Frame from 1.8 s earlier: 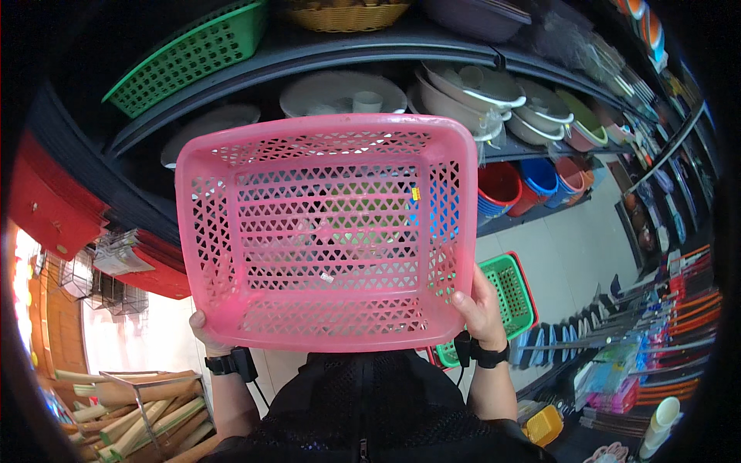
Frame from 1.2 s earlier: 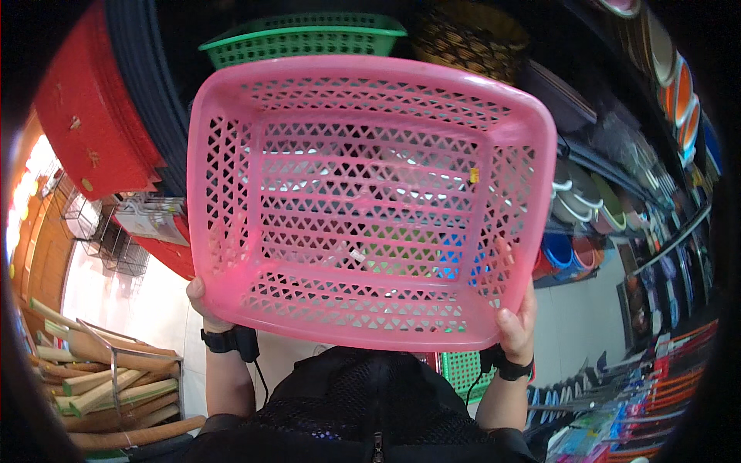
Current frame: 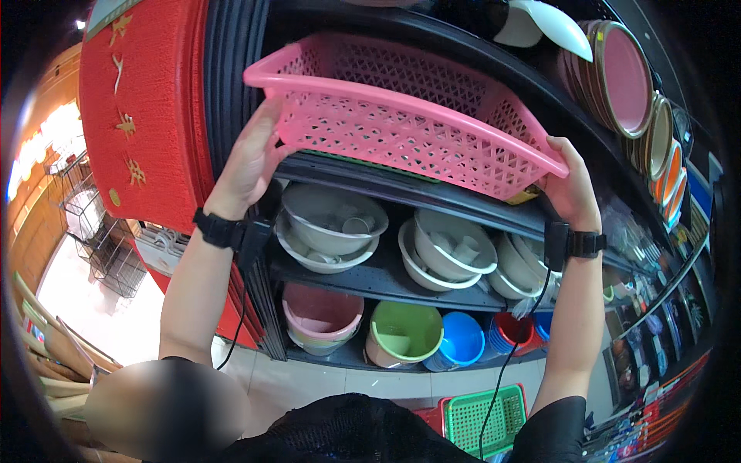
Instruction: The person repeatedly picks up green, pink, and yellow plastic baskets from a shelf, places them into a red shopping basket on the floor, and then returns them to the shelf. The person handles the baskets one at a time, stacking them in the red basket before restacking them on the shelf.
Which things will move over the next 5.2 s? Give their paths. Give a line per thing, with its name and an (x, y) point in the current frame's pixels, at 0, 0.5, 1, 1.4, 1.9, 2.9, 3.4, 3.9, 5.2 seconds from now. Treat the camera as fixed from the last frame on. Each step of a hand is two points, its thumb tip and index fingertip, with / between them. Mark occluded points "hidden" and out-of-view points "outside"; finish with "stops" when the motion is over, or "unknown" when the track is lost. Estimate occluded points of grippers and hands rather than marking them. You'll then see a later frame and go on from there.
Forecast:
pink perforated plastic basket: (405, 119) (394, 88) (393, 86) (391, 105) (378, 105) (390, 108) stops
green perforated plastic basket: (486, 421) (486, 421) (486, 421) (486, 421) (486, 421) (486, 421) (487, 420) (488, 418) (508, 384)
left hand: (267, 104)/(290, 92) (303, 73)/(315, 68) (311, 76)/(312, 69) (316, 98)/(298, 74) (312, 88)/(300, 85) (328, 340)/(328, 324) (341, 402)/(341, 392) (339, 416)/(343, 409) (430, 373)/(431, 376)
right hand: (553, 138)/(530, 138) (523, 96)/(501, 101) (507, 87)/(488, 93) (495, 112)/(493, 112) (461, 143)/(469, 130) (432, 400)/(429, 400) (434, 442)/(443, 439) (434, 443)/(437, 444) (548, 413)/(535, 411)

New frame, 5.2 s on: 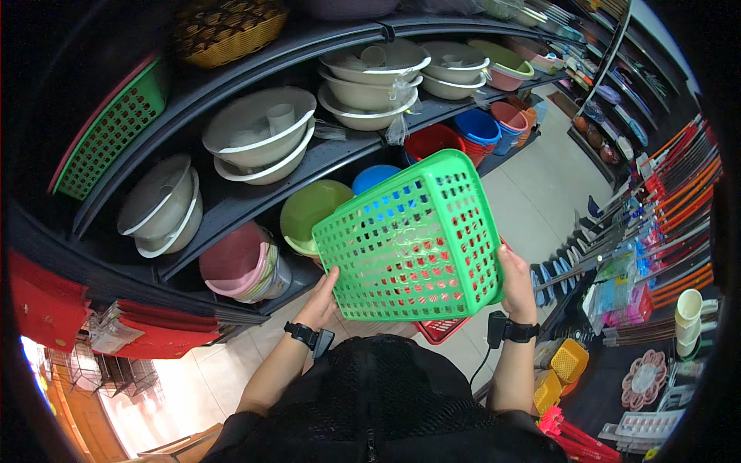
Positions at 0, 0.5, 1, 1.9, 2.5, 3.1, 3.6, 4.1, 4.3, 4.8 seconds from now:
green perforated plastic basket: (408, 241) (349, 260) (342, 245) (321, 252) (158, 182) (65, 130) (90, 91) (96, 102) (98, 109) (86, 123)
left hand: (333, 267)/(347, 265) (310, 280)/(307, 273) (320, 276)/(300, 273) (272, 307)/(256, 277) (82, 318)/(97, 254) unknown
right hand: (501, 247)/(484, 250) (404, 285)/(396, 260) (341, 301)/(332, 283) (411, 269)/(408, 235) (376, 147)/(372, 121) (150, 52)/(164, 13) (118, 55)/(141, 17) (118, 71)/(139, 36) (124, 82)/(150, 51) (117, 90)/(132, 62)

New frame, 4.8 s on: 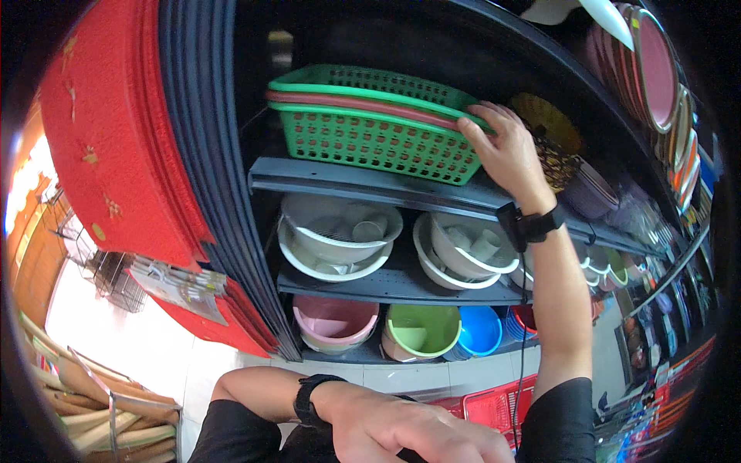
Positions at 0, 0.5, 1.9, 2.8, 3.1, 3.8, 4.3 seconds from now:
green perforated plastic basket: (376, 93) (398, 88) stops
oval yellow woven basket: (546, 123) (546, 123) (570, 117) (540, 316) (512, 358) (488, 395) (487, 422)
left hand: outside outside (418, 385)/(413, 387) (465, 336)/(461, 311) (454, 377)/(453, 348) (459, 405)/(457, 380) (392, 407)/(387, 404)
right hand: (463, 125)/(478, 111) (535, 176)/(535, 166) (585, 131)/(589, 124) (538, 374)/(560, 363) (515, 414)/(531, 398) (485, 428)/(482, 424) (485, 441)/(483, 445)

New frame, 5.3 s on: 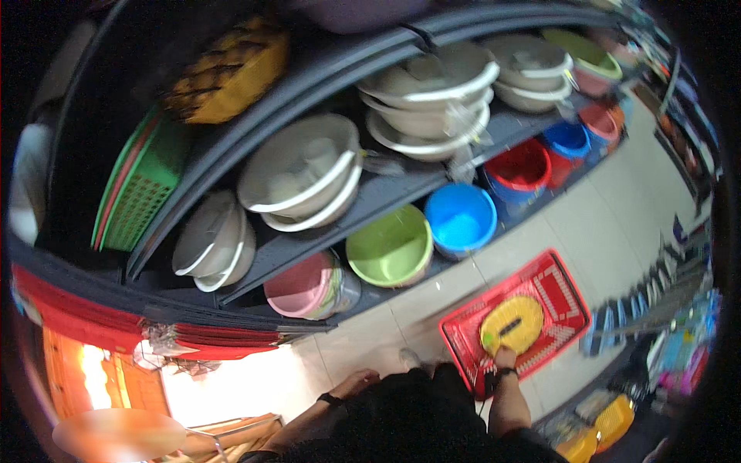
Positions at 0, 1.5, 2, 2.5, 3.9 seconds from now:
oval yellow woven basket: (512, 325) (466, 352) stops
round yellow woven basket: (220, 60) (185, 58) (136, 65) (138, 227) (507, 324)
left hand: (371, 372)/(378, 375) (359, 346)/(363, 345) (338, 326)/(344, 321) (193, 307)/(231, 251) (350, 331)/(354, 335)
right hand: (494, 346)/(497, 344) outside (207, 6)/outside (332, 248)/(296, 266) (515, 343)/(526, 344)

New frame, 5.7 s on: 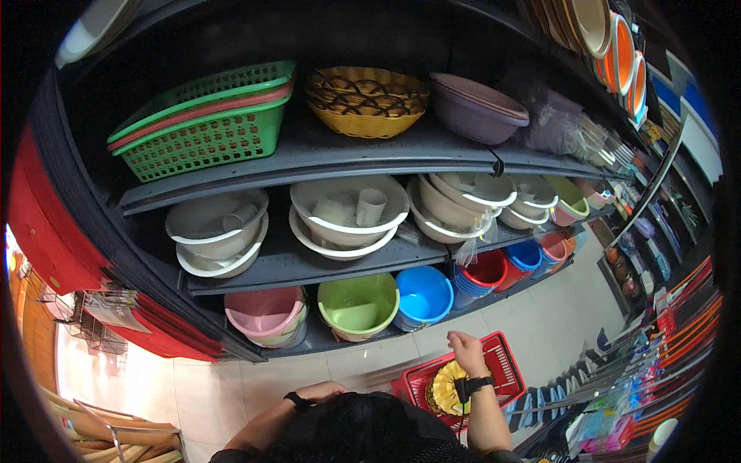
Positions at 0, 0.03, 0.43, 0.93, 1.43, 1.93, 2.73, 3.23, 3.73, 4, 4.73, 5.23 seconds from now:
round yellow woven basket: (367, 88) (367, 88) (367, 88) (361, 88) (380, 63) (415, 96) (392, 298) (472, 355) (473, 379) (460, 387) stops
left hand: (343, 394)/(347, 402) (342, 393)/(345, 401) (345, 393)/(353, 396) (330, 396)/(339, 393) (326, 361)/(331, 363) (327, 309)/(345, 304) (308, 308)/(356, 301) (382, 361)/(389, 360) (373, 366)/(379, 369) (371, 370)/(377, 373) (370, 374)/(373, 376) (365, 358)/(369, 358)
right hand: (449, 335)/(447, 334) (448, 327)/(446, 326) (434, 207)/(432, 196) (385, 99)/(394, 86) (413, 40)/(426, 38) (483, 133)/(504, 125) (444, 375)/(442, 356) (474, 398)/(482, 390) (461, 407)/(464, 404) (441, 413)/(441, 410) (434, 410)/(435, 408) (448, 356)/(447, 357)

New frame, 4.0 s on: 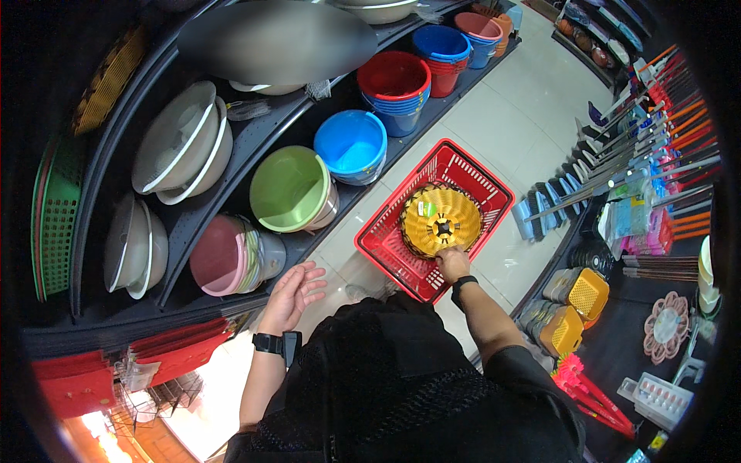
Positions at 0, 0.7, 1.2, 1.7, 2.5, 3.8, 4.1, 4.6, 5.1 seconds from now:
round yellow woven basket: (442, 222) (443, 220) (414, 235) stops
round yellow woven basket: (106, 79) (106, 79) (106, 79) (106, 79) (114, 68) (178, 143) (251, 178) (390, 197) (446, 209)
left hand: (299, 268)/(312, 265) (308, 270)/(320, 267) (293, 256)/(303, 251) (185, 216)/(185, 200) (135, 128)/(108, 104) (105, 273)/(128, 214) (160, 243)/(192, 207) (279, 244)/(291, 232) (281, 261)/(292, 256)
right hand: (439, 259)/(438, 256) (433, 257)/(435, 253) (391, 201)/(394, 201) (101, 71)/(98, 59) (89, 62)/(104, 35) (235, 192)/(220, 162) (325, 222)/(312, 191) (420, 233)/(434, 221) (455, 242)/(460, 235)

